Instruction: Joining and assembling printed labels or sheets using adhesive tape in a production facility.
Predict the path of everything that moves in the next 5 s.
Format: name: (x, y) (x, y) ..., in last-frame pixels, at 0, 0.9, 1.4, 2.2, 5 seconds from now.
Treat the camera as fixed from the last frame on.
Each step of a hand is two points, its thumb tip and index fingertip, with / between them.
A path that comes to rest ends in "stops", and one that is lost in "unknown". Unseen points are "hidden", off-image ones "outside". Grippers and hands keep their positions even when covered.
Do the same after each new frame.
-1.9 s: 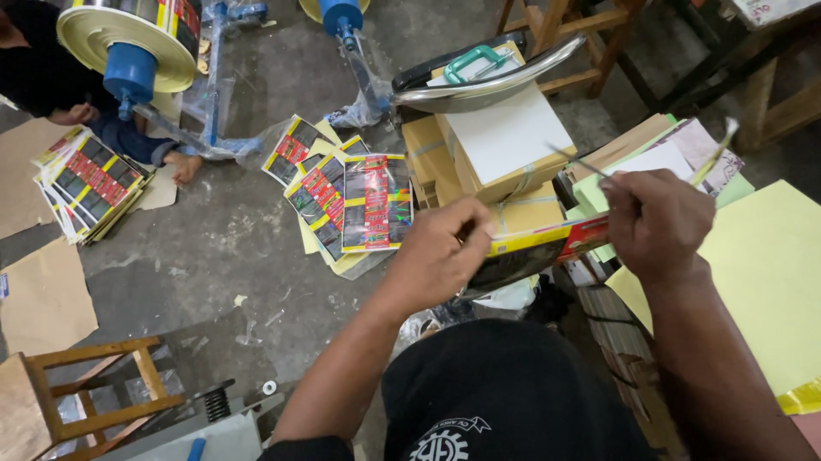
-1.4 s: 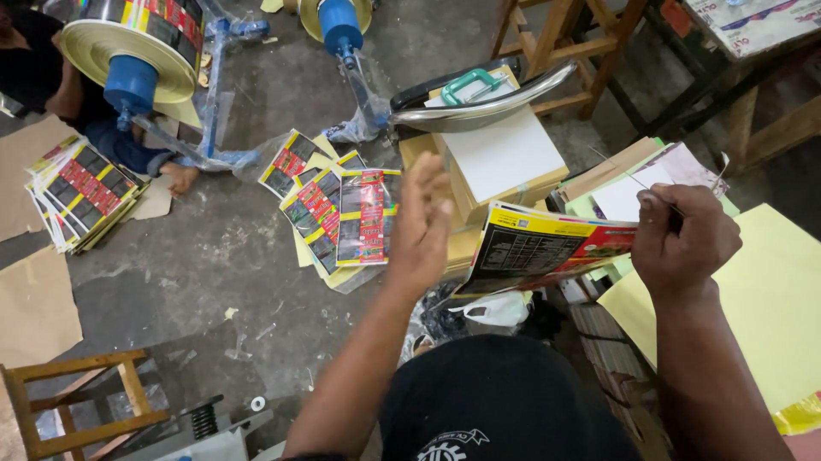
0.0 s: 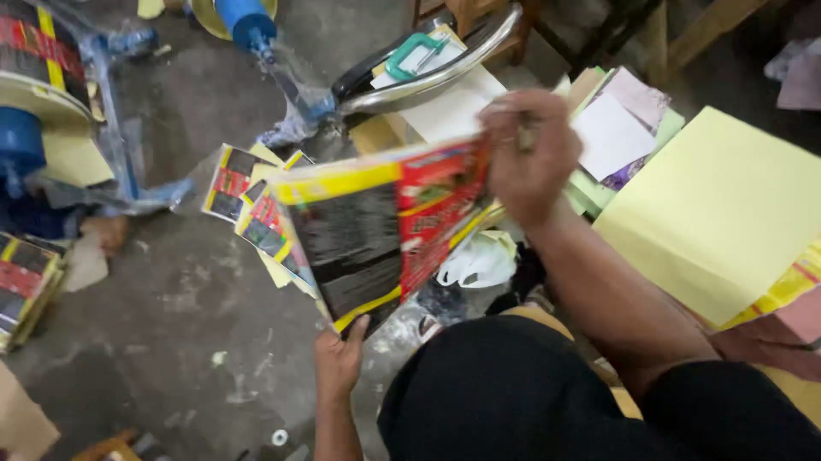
black, red and yellow label sheet: (385, 230) (308, 307) outside (586, 99) (774, 107)
metal cutting blade: (526, 131) hidden hidden (761, 343) hidden
long SeeTop label sheet with pale yellow backing: (712, 211) hidden hidden (696, 248) hidden
left hand: (363, 317)/(358, 308) (332, 328)/(315, 312) outside (492, 179)/(489, 162) (724, 211)/(713, 189)

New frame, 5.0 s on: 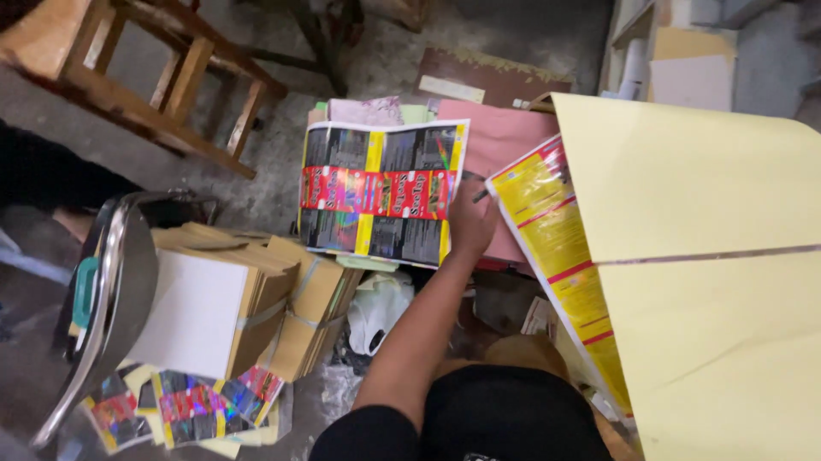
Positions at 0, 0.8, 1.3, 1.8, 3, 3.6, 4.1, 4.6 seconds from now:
metal cutting blade: hidden hidden (730, 262) (771, 326) hidden hidden hidden hidden
long SeeTop label sheet with pale yellow backing: hidden (761, 160) (607, 229) (601, 260) (426, 174) (509, 297) (532, 285) (466, 285)
left hand: (491, 198)/(468, 183) (777, 213)/(791, 149) (566, 379)/(582, 359) (546, 187)/(517, 193) (377, 280)/(357, 260) (434, 363)/(438, 366) (378, 288)/(371, 283) (355, 309)/(355, 309)

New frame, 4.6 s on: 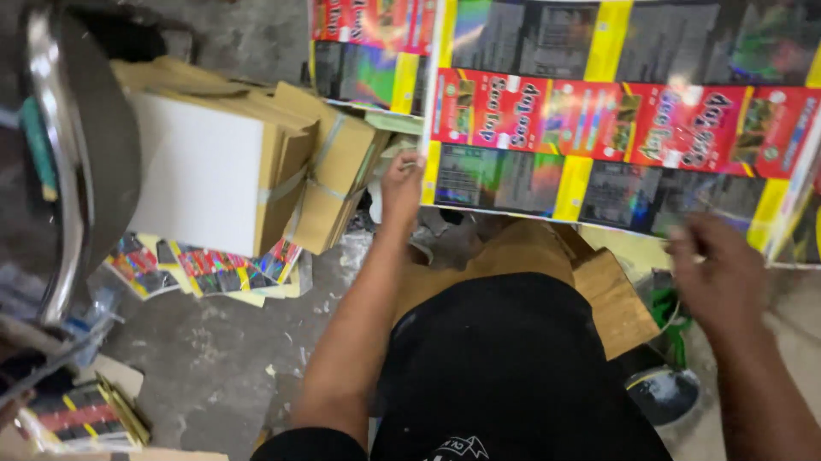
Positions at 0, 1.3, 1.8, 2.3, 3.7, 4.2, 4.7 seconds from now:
metal cutting blade: hidden (388, 249) (383, 251) (370, 209) (410, 201) (397, 212) (399, 215)
long SeeTop label sheet with pale yellow backing: (616, 122) (533, 220) (526, 219) (505, 227) (534, 196) (539, 193) (554, 187)
left hand: (423, 162)/(422, 162) (387, 264)/(387, 263) (384, 266)/(385, 264) (379, 279)/(379, 278) (388, 229)/(390, 228) (387, 225)/(387, 226) (389, 219)/(388, 219)
right hand: (677, 237)/(684, 236) (417, 231)/(390, 229) (414, 230)/(384, 230) (404, 198)/(377, 194) (421, 192)/(417, 179) (406, 201)/(407, 195) (410, 205)/(410, 195)

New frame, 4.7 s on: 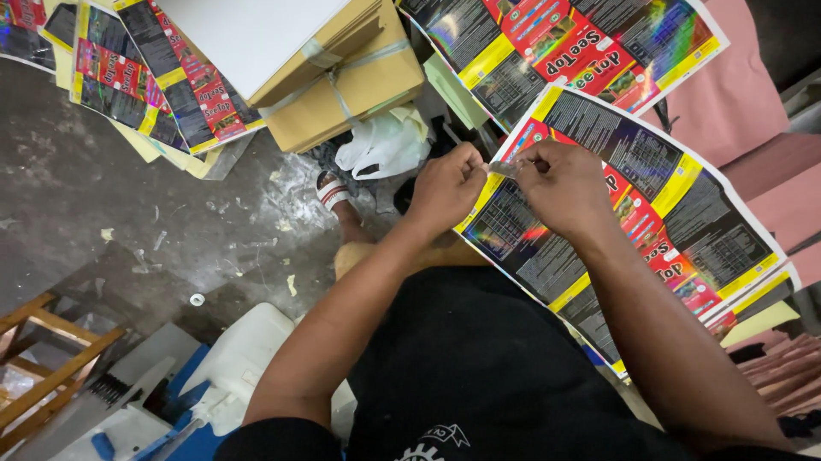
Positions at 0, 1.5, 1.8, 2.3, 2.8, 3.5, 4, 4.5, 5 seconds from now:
metal cutting blade: (503, 169) (540, 166) (489, 195) (433, 191) (437, 174) (446, 151) (442, 151) (443, 141) (723, 237)
long SeeTop label sheet with pale yellow backing: (635, 237) (643, 229) (611, 226) (564, 223) (557, 217) (568, 214) (575, 208) (593, 235) (598, 214)
left hand: (485, 168)/(478, 169) (416, 206)/(404, 201) (448, 202)/(454, 208) (431, 206)/(435, 208) (431, 206)/(434, 209) (435, 184)/(434, 195) (428, 196)/(433, 202) (449, 203)/(450, 204) (417, 123)/(399, 109)
right hand: (523, 166)/(523, 160) (549, 184)/(554, 179) (514, 198)/(509, 187) (465, 193)/(446, 185) (460, 193)/(445, 181) (462, 152)/(466, 152) (457, 151)/(462, 143) (458, 144)/(461, 137) (696, 240)/(704, 236)

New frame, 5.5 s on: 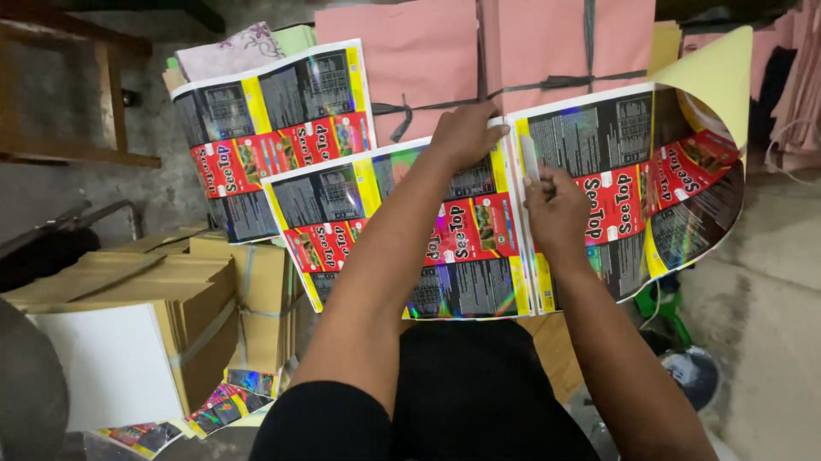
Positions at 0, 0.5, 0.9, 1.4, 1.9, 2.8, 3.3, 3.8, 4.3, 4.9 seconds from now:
metal cutting blade: (530, 160) (513, 123) (515, 121) (522, 143) (523, 196) (519, 204) (523, 204) (519, 218) (557, 220) (510, 220)
long SeeTop label sheet with pale yellow backing: (449, 230) (437, 224) (437, 223) (434, 222) (433, 219) (430, 216) (429, 215) (418, 207) (400, 199) (357, 191)
left hand: (505, 130)/(495, 115) (499, 129)/(491, 120) (501, 127)/(492, 119) (503, 121)/(494, 114) (507, 116)/(497, 110) (505, 115)/(497, 108) (503, 114)/(495, 110) (504, 111)/(494, 104) (475, 85)/(471, 75) (426, 275)/(435, 280)
right hand: (528, 179)/(533, 175) (518, 136)/(521, 122) (520, 133)/(523, 120) (521, 150)/(523, 138) (525, 206)/(526, 197) (524, 216)/(523, 205) (531, 220)/(530, 208) (524, 230)/(525, 218) (559, 239)/(565, 242) (520, 237)/(525, 236)

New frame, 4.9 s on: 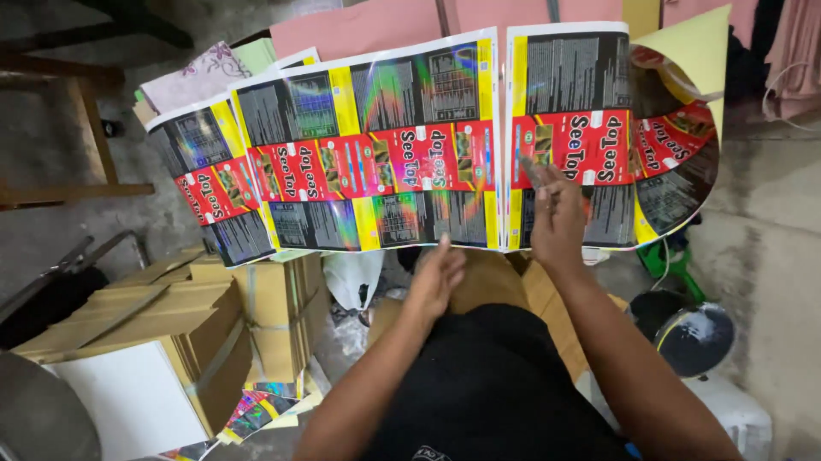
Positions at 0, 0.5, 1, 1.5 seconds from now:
metal cutting blade: (530, 173) (517, 148) (527, 143) (554, 152)
long SeeTop label sheet with pale yellow backing: (366, 160) (385, 149) (342, 182) (358, 159)
left hand: (441, 243)/(450, 249) (426, 230)/(421, 223) (400, 239)/(392, 233) (409, 233)/(399, 226)
right hand: (542, 190)/(547, 189) (528, 166)/(530, 167) (535, 159)/(536, 160) (565, 171)/(569, 172)

